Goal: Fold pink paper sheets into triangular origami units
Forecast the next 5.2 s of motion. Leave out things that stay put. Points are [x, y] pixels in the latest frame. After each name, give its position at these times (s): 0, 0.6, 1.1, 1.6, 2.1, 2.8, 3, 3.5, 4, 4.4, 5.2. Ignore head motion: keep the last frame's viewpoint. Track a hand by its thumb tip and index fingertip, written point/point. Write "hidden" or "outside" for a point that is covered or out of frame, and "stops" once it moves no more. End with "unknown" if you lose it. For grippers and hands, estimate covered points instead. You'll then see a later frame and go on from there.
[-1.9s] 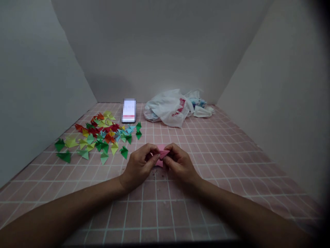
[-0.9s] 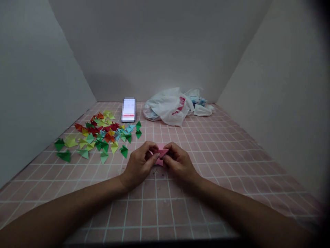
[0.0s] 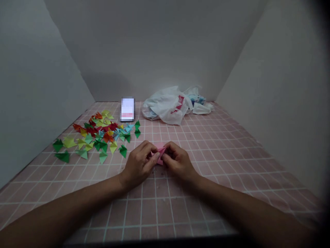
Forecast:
folded pink origami paper: [161, 152] [161, 153] [160, 154] [159, 154] [159, 151] [157, 156] [155, 157] [158, 154] stops
right hand: [161, 155]/[161, 155] [161, 155]/[162, 157] [161, 156]/[161, 158] [159, 154]/[161, 156] [161, 152]/[162, 155] [157, 155]/[161, 159] [156, 158]/[161, 162] [161, 150]/[161, 158] [158, 154]/[161, 158] [159, 155]/[163, 162] [160, 150]/[163, 161]

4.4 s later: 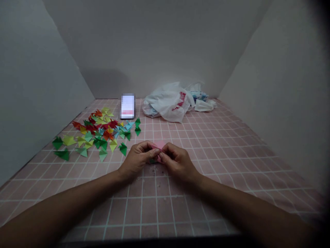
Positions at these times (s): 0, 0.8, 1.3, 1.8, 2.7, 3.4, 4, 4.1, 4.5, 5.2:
left hand: [161, 150]/[158, 153] [162, 151]/[159, 158] [163, 156]/[160, 161] [159, 149]/[156, 153] [161, 152]/[158, 158] [160, 150]/[156, 154] [159, 149]/[156, 152] [159, 149]/[157, 152] [159, 148]/[156, 150] [157, 148]/[157, 148]
right hand: [159, 153]/[163, 160] [161, 148]/[163, 159] [159, 151]/[163, 156] [161, 150]/[164, 157] [162, 149]/[164, 156] [159, 151]/[162, 157] [161, 151]/[162, 156] [161, 152]/[163, 157] [163, 151]/[164, 157] [163, 149]/[160, 150]

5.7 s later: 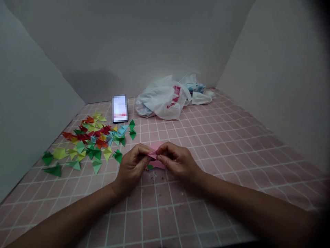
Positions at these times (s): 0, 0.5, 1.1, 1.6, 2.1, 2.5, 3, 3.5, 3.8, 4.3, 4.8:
folded pink origami paper: [153, 155] [153, 155] [154, 157] [155, 158] stops
left hand: [152, 156]/[154, 156] [151, 155]/[152, 156] [153, 157]/[154, 158] [154, 157]/[154, 157] [154, 157]/[155, 157] [156, 158]/[156, 158] [156, 158]/[155, 158] [157, 161]/[160, 163] [154, 159]/[156, 161] stops
right hand: [158, 157]/[158, 158] [157, 156]/[157, 159] [157, 157]/[156, 158] [158, 158]/[158, 160] [162, 154]/[161, 158] [163, 152]/[162, 158] [160, 156]/[156, 157] [161, 155]/[162, 161] [158, 157]/[158, 161] stops

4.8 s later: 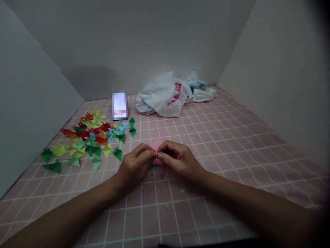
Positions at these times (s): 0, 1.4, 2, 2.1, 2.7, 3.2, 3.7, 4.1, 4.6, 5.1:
folded pink origami paper: [156, 156] [156, 147] [157, 151] [158, 151] [157, 149] [157, 150] [156, 151] [155, 152] [158, 156] [159, 156]
left hand: [153, 155]/[157, 158] [148, 149]/[151, 149] [150, 151]/[154, 154] [151, 152]/[154, 154] [155, 152]/[151, 148] [154, 151]/[153, 146] [156, 153]/[154, 149] [153, 151]/[151, 150] [153, 154]/[153, 154] [153, 153]/[152, 154]
right hand: [157, 154]/[159, 159] [162, 146]/[165, 148] [158, 149]/[162, 148] [159, 151]/[163, 149] [159, 152]/[166, 154] [157, 152]/[165, 154] [156, 154]/[163, 157] [156, 150]/[162, 156] [162, 155]/[163, 155] [159, 151]/[163, 155]

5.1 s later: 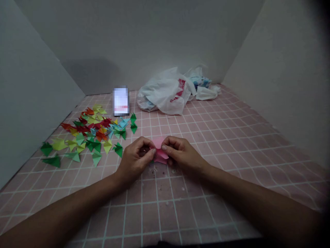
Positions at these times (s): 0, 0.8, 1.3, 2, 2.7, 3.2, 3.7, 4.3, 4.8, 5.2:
folded pink origami paper: [160, 153] [160, 154] [159, 154] [158, 156] [159, 157] [161, 158] [159, 159] [158, 160] stops
right hand: [161, 148]/[165, 152] [157, 153]/[161, 153] [157, 154]/[160, 154] [154, 155]/[160, 150] [157, 154]/[161, 152] [159, 148]/[161, 154] [158, 150]/[160, 154] [158, 149]/[160, 153] [157, 152]/[160, 154] [161, 152]/[163, 157]

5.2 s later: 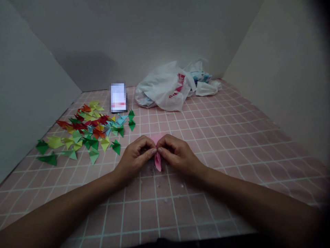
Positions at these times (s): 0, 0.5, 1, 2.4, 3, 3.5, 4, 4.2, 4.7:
folded pink origami paper: [157, 159] [158, 160] [159, 160] [157, 143] [157, 151] [158, 152] [159, 157] stops
left hand: [157, 149]/[155, 154] [155, 150]/[154, 154] [155, 151]/[154, 153] [150, 147]/[147, 147] [159, 152]/[158, 148] [160, 152]/[159, 149] [161, 152]/[160, 153] stops
right hand: [159, 149]/[161, 154] [160, 150]/[162, 155] [160, 149]/[162, 156] [162, 146]/[163, 142] [164, 148]/[160, 148] [163, 150]/[165, 152] [162, 150]/[163, 152] stops

